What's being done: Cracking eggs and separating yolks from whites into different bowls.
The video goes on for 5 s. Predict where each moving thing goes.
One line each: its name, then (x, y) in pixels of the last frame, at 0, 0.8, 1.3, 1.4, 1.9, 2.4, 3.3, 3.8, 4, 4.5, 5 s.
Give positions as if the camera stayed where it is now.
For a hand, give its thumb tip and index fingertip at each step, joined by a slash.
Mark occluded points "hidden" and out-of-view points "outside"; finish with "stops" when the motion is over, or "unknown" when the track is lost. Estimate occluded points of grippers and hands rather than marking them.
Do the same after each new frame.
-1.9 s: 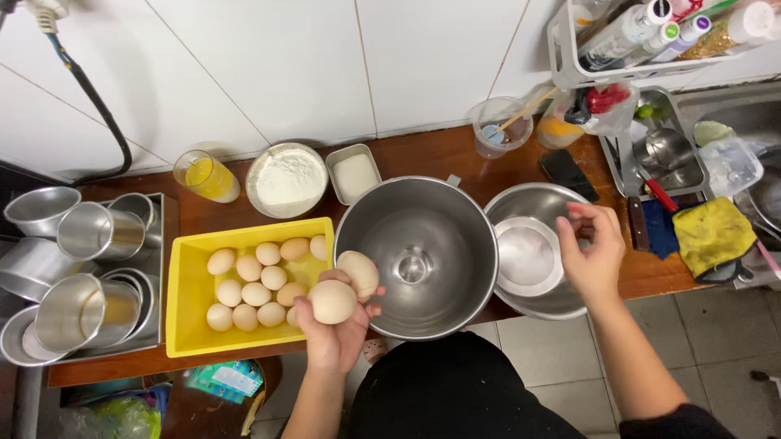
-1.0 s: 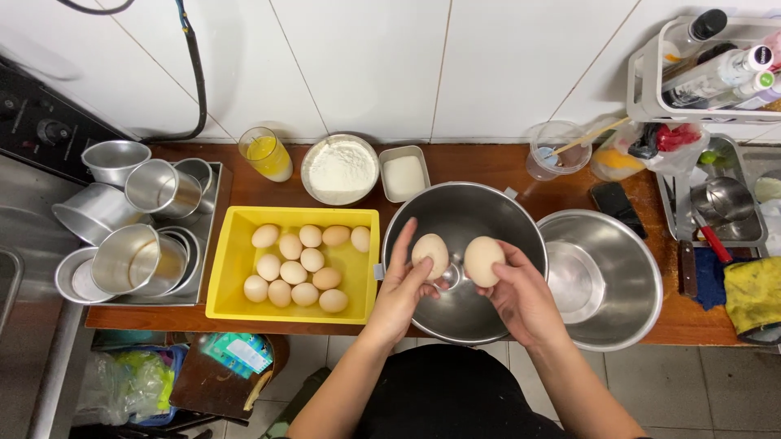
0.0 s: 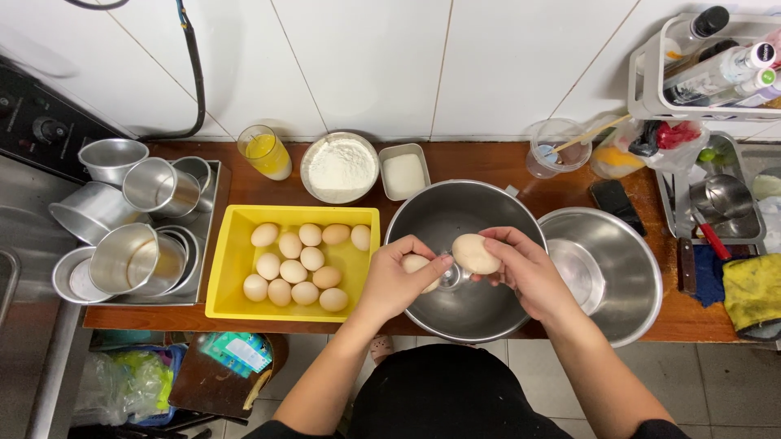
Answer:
pale beige egg: (476, 254) (462, 257) (461, 260) (461, 260) (464, 250) (444, 234) (443, 238) (442, 241) (442, 241) (462, 248) (460, 243)
left hand: (448, 263)/(435, 265) (460, 266)/(454, 244) (459, 267)/(454, 245) (457, 266)/(454, 245) (441, 248)/(444, 234) (428, 244)/(428, 222) (437, 255)/(431, 226) (436, 257)/(431, 230) (437, 259)/(432, 230) (449, 266)/(448, 233) (444, 257)/(441, 224)
right hand: (493, 240)/(479, 237) (475, 265)/(470, 244) (477, 265)/(469, 247) (477, 264)/(470, 247) (494, 255)/(486, 232) (525, 259)/(527, 227) (511, 271)/(506, 233) (501, 266)/(498, 235) (484, 277)/(492, 237) (473, 278)/(476, 239) (479, 279)/(481, 240)

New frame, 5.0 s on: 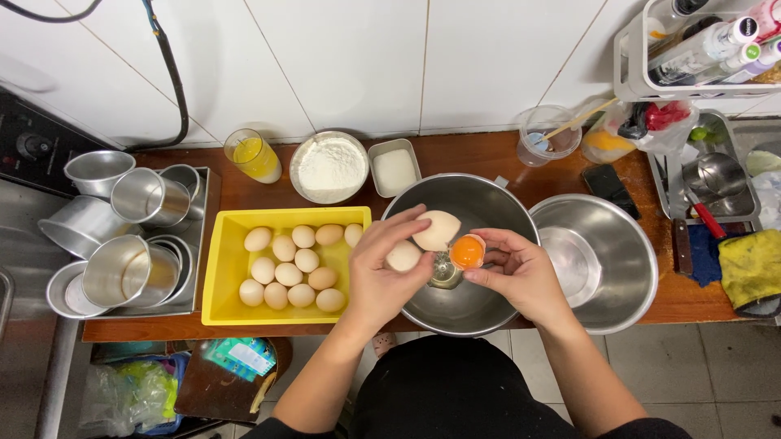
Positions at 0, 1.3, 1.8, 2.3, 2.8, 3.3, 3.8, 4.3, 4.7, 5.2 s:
pale beige egg: (449, 239) (456, 245) (451, 246) (448, 248) (430, 240) (440, 245) (442, 246) (444, 248) (448, 248) (468, 249)
cream egg: (403, 256) (416, 278) (416, 280) (416, 282) (406, 272) (403, 268) (405, 267) (406, 264) (414, 265) (392, 263)
left hand: (433, 255)/(427, 222) (433, 257)/(430, 229) (434, 259)/(431, 231) (432, 259)/(431, 231) (427, 254)/(422, 223) (430, 261)/(425, 225) (433, 265)/(428, 227) (436, 267)/(433, 229) (440, 267)/(445, 230) (412, 255)/(409, 224)
right hand: (471, 275)/(472, 235) (477, 264)/(479, 224) (472, 265)/(468, 225) (470, 267)/(466, 223) (502, 251)/(489, 224) (459, 273)/(461, 232) (460, 270)/(466, 232) (460, 271)/(466, 235) (464, 271)/(467, 235) (475, 269)/(478, 228)

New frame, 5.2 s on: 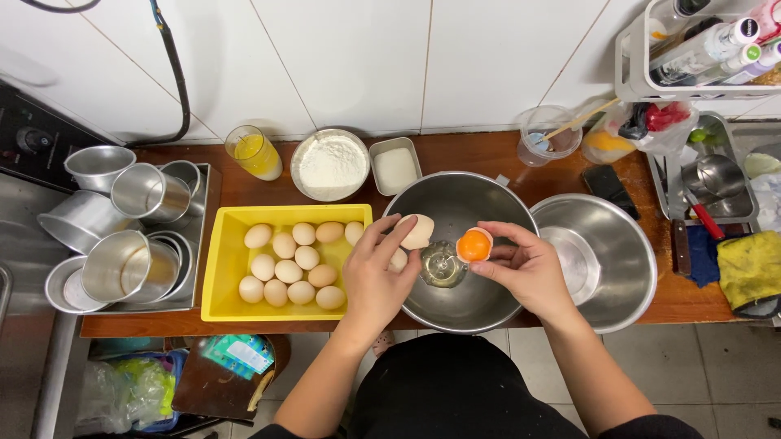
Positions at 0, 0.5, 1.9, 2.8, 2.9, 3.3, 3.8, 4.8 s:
pale beige egg: (473, 245) (479, 242) (427, 249) (322, 250) (342, 247) stops
cream egg: (395, 260) (403, 270) (404, 289) hidden hidden hidden (324, 295) (435, 250)
off-white egg: (330, 298) (330, 298) (330, 298) (330, 298) (330, 298) (338, 284) (350, 266) (476, 248)
left hand: (415, 252)/(413, 221) (423, 249)/(411, 218) (413, 255)/(421, 232) (330, 260)/(312, 252) (341, 269)/(320, 264) (350, 289)/(348, 282) (340, 269)/(345, 247) (422, 245)/(431, 227)
right hand: (477, 267)/(480, 225) (482, 262)/(489, 224) (497, 265)/(517, 221) (419, 305)/(414, 251) (422, 305)/(417, 254) (433, 305)/(427, 266) (431, 299)/(430, 252) (470, 262)/(492, 220)

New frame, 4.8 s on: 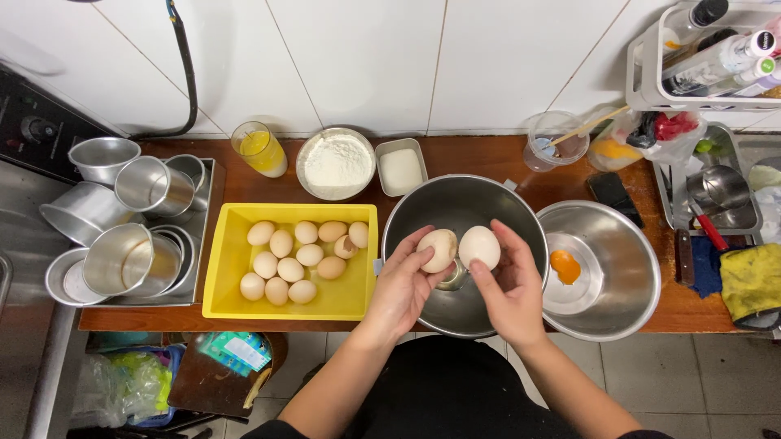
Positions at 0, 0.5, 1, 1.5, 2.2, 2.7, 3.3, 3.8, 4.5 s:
cream egg: (437, 250) (448, 253) (448, 250) (449, 251) (455, 256) (438, 237) (443, 235) (456, 239) (484, 241)
off-white egg: (478, 249) (493, 258) (492, 256) (494, 255) (518, 253) (524, 258) (510, 259) (499, 259) (519, 253)
left hand: (424, 245)/(433, 227) (447, 256)/(446, 225) (457, 270)/(449, 234) (451, 264)/(445, 231) (427, 251)/(436, 231) (428, 247)/(427, 219) (437, 249)/(433, 218) (451, 259)/(447, 224) (433, 248)/(428, 215)
right hand: (472, 263)/(494, 221) (462, 266)/(478, 242) (464, 263)/(466, 242) (465, 262)/(468, 241) (501, 255)/(497, 237) (502, 251)/(508, 232) (482, 258)/(490, 237) (482, 253)/(485, 236) (500, 249)/(505, 229)

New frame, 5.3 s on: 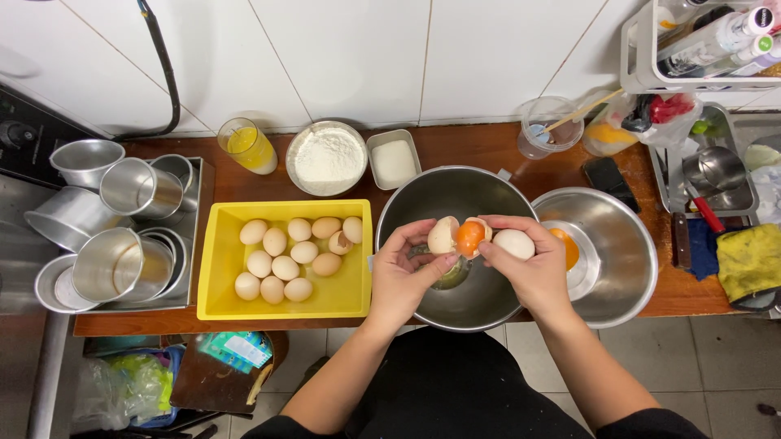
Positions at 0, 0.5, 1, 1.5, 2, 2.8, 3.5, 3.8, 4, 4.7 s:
cream egg: (460, 237) (453, 238) (434, 233) (453, 240) (484, 242) (421, 244) (437, 260) (338, 256) (329, 277) (344, 294)
off-white egg: (512, 245) (508, 252) (510, 247) (498, 254) (512, 252) (610, 261) (488, 275) (480, 270) (480, 261) (484, 253)
left hand: (453, 259)/(437, 224) (450, 261)/(436, 228) (442, 255)/(426, 220) (450, 260)/(436, 221) (442, 256)/(435, 230) (432, 261)/(423, 224) (454, 285)/(436, 230) (376, 271)/(348, 238) (348, 285)/(325, 260) (336, 268)/(325, 269)
right hand: (485, 245)/(489, 222) (476, 254)/(483, 230) (495, 242)/(498, 223) (480, 248)/(483, 229) (504, 245)/(501, 222) (594, 254)/(607, 245) (454, 277)/(462, 251) (486, 255)/(467, 248) (495, 244)/(470, 238) (498, 247)/(477, 237)

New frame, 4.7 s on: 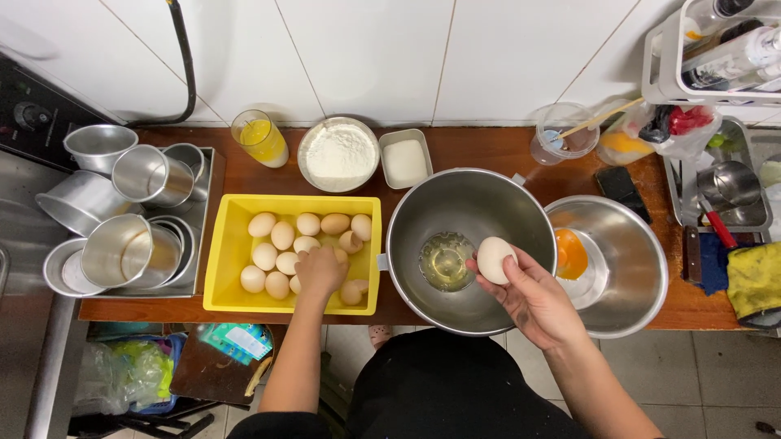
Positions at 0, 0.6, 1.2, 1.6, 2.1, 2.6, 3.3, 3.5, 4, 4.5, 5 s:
off-white egg: (495, 260) (552, 292) (504, 268) (504, 266) (500, 268) (502, 269) (507, 269) (515, 269) (530, 264) (537, 266) (531, 280)
brown egg: (337, 256) (442, 249) (456, 264) (461, 257) (464, 255) (465, 260) (466, 263) (468, 264) (468, 248) (444, 232) (447, 235)
left hand: (343, 266)/(332, 267) (421, 233)/(445, 237) (442, 243)/(460, 243) (463, 275)/(456, 242) (466, 273)/(462, 241) (465, 274)/(461, 243) (461, 276)/(459, 245) (459, 273)/(456, 246) (436, 244)/(442, 228) (421, 236)/(432, 219) (435, 246)/(433, 220)
right hand: (511, 255)/(488, 243) (512, 303)/(592, 287) (474, 272)/(481, 237) (476, 272)/(472, 244) (475, 268)/(476, 239) (475, 272)/(475, 245) (481, 274)/(475, 249) (487, 274)/(483, 248) (502, 267)/(501, 237) (506, 262)/(519, 228) (506, 265)/(510, 252)

